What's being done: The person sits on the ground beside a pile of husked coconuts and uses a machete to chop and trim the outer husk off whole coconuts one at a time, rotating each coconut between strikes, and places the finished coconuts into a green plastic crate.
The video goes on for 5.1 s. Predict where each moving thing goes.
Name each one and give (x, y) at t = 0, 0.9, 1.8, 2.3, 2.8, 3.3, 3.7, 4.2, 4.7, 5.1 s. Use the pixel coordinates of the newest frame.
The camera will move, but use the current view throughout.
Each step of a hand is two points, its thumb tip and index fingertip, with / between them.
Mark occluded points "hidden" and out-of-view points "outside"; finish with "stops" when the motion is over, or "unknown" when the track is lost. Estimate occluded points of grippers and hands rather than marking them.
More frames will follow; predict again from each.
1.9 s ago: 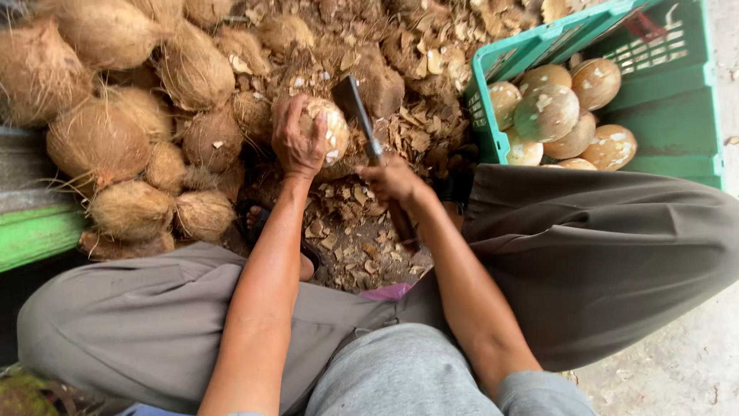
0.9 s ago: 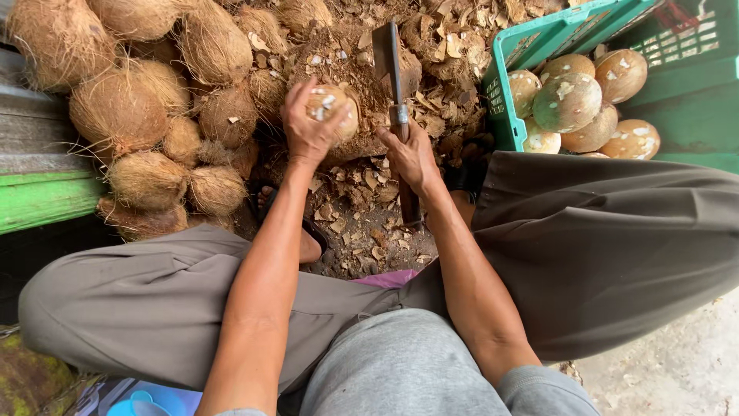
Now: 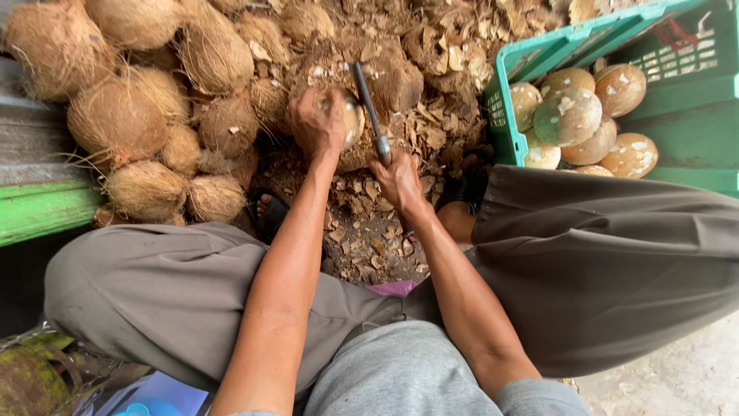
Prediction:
machete with wooden handle: (381, 142) (389, 130) (380, 143) (372, 146) (379, 146) (388, 149) (406, 135) (393, 150) (385, 135) (392, 144)
left hand: (336, 82)/(325, 96) (334, 91)/(322, 98) (306, 88)/(312, 89) (328, 94)/(328, 103) (330, 98)/(329, 95) (340, 98)/(335, 92) (333, 92)/(332, 87) (369, 121)/(322, 84) (329, 86)/(301, 89) (317, 76)/(310, 89)
right hand: (370, 153)/(375, 170) (366, 153)/(373, 165) (372, 154)/(385, 170) (373, 160)/(382, 169) (388, 157)/(391, 165) (388, 158)/(391, 171) (390, 150)/(405, 171) (374, 157)/(385, 170) (373, 153)/(383, 166) (382, 155)/(387, 168)

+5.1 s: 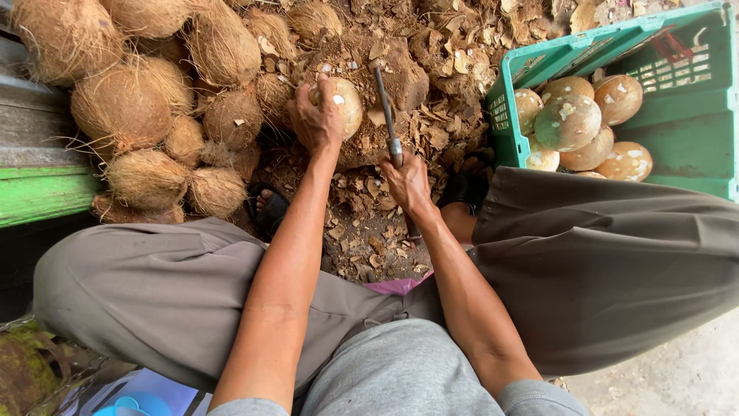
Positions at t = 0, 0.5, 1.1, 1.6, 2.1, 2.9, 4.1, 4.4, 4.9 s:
pale shelled coconut: (333, 109) (335, 114) (334, 113) (336, 117) (334, 123) stops
machete with wooden handle: (394, 144) (401, 136) (380, 148) (381, 148) (396, 141) (376, 145) (385, 148) (391, 145) (378, 149)
left hand: (322, 75)/(314, 88) (329, 85)/(315, 81) (328, 81)/(313, 80) (322, 88)/(324, 82) (360, 122)/(331, 96) (329, 92)/(326, 109) (343, 97)/(315, 92) (334, 93)/(312, 92) (326, 88)/(314, 89)
right hand: (383, 155)/(388, 168) (387, 147)/(397, 161) (378, 160)/(384, 174) (379, 157)/(388, 175) (380, 157)/(394, 162) (368, 159)/(376, 169) (381, 159)/(390, 172) (378, 161)/(388, 174) (368, 162)/(374, 176)

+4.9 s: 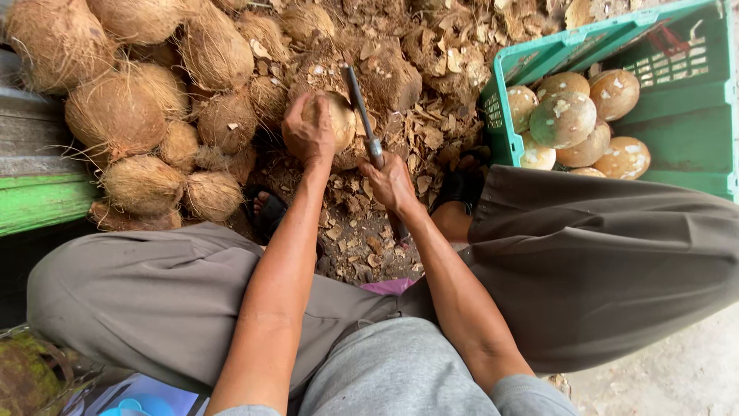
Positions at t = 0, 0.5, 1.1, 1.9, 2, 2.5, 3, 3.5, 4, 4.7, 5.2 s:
machete with wooden handle: (374, 147) (378, 148) (367, 144) (367, 148) (367, 148) (383, 144) (387, 133) (378, 139) (378, 136) (373, 148) (389, 128)
right hand: (364, 160)/(370, 174) (364, 161)/(377, 172) (359, 157)/(366, 173) (361, 155)/(371, 173) (360, 155)/(370, 173) (371, 155)/(376, 167) (370, 149)/(377, 167) (364, 161)/(375, 173) (368, 154)/(374, 166) (360, 157)/(365, 170) (369, 142)/(378, 155)

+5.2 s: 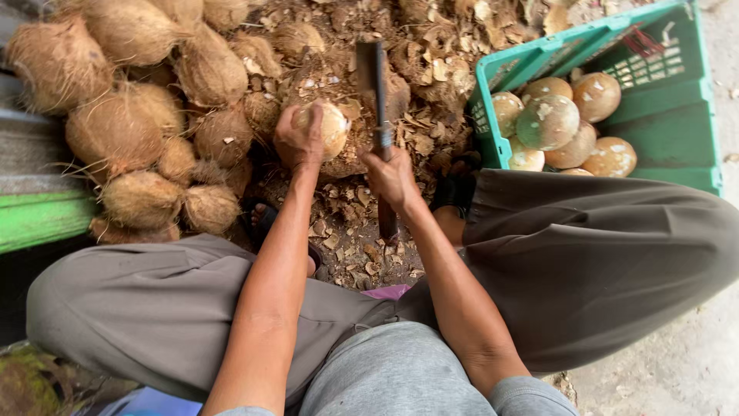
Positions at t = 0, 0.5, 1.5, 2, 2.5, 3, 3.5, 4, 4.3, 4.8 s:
pale shelled coconut: (319, 131) (302, 117) (311, 128) (320, 127) (321, 128) (320, 131) (316, 127) (316, 126) (315, 129) (316, 133)
machete with wooden handle: (382, 139) (377, 143) (367, 151) (367, 152) (380, 152) (378, 150) (375, 155) (373, 147) (361, 160) (377, 151)
left hand: (318, 100)/(306, 108) (322, 127)/(282, 92) (326, 130)/(297, 96) (299, 94)/(310, 116) (296, 90)/(307, 108) (301, 99)/(307, 106) (309, 95)/(302, 101) (304, 93)/(304, 114) (306, 101)/(299, 94) (326, 114)/(302, 106)
right hand: (363, 153)/(373, 165) (370, 159)/(377, 167) (358, 166)/(371, 177) (365, 163)/(370, 169) (374, 159)/(378, 174) (362, 159)/(372, 175) (363, 167)/(375, 183) (361, 159)/(367, 175) (350, 167)/(361, 185) (363, 163)/(367, 176)

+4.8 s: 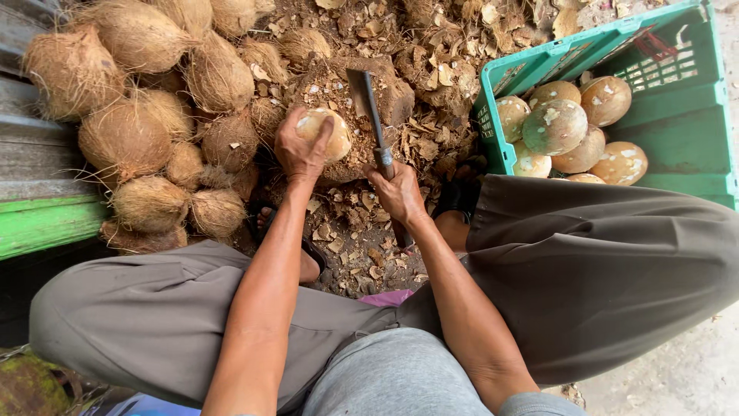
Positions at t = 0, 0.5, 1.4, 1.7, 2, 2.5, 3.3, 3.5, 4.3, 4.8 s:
machete with wooden handle: (382, 155) (384, 149) (383, 146) (367, 164) (372, 155) (390, 145) (375, 165) (381, 156) (373, 172) (372, 173)
left hand: (331, 118)/(308, 110) (320, 110)/(315, 109) (317, 107)/(312, 107) (314, 98)/(314, 108) (317, 109)/(310, 113) (317, 113)/(305, 109) (331, 121)/(318, 110) (329, 123)/(315, 112) (329, 125)/(317, 113) (325, 116)/(313, 106)
right hand: (368, 167)/(372, 179) (366, 164)/(376, 184) (367, 163)/(379, 177) (362, 171)/(369, 185) (361, 165)/(376, 182) (370, 159)/(377, 175) (365, 183)/(377, 194) (369, 173)/(380, 184) (362, 181)/(369, 193) (357, 183)/(365, 193)

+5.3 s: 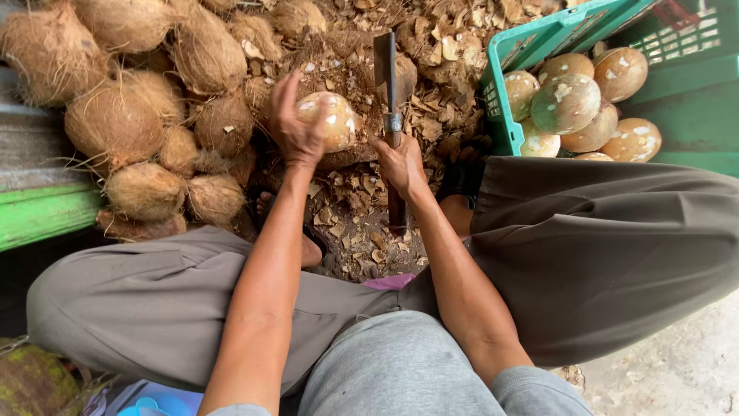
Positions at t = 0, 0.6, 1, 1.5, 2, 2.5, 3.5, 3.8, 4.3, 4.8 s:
machete with wooden handle: (394, 124) (378, 137) (380, 131) (365, 142) (376, 135) (378, 131) (371, 147) (373, 134) (371, 141) (377, 148)
left hand: (325, 95)/(297, 72) (354, 104)/(315, 73) (322, 80)/(313, 94) (319, 83)/(300, 80) (321, 81)/(308, 87) (338, 112)/(303, 84) (319, 87)/(303, 82) (328, 95)/(306, 86) (311, 79)/(308, 90) (321, 82)/(313, 83)
right hand: (373, 140)/(385, 152) (366, 152)/(378, 167) (368, 146)/(379, 163) (364, 155)/(365, 164) (364, 151)/(370, 164) (364, 145)/(379, 159) (359, 159)/(366, 172) (357, 147)/(371, 160) (360, 152)/(368, 165) (365, 156)/(373, 171)

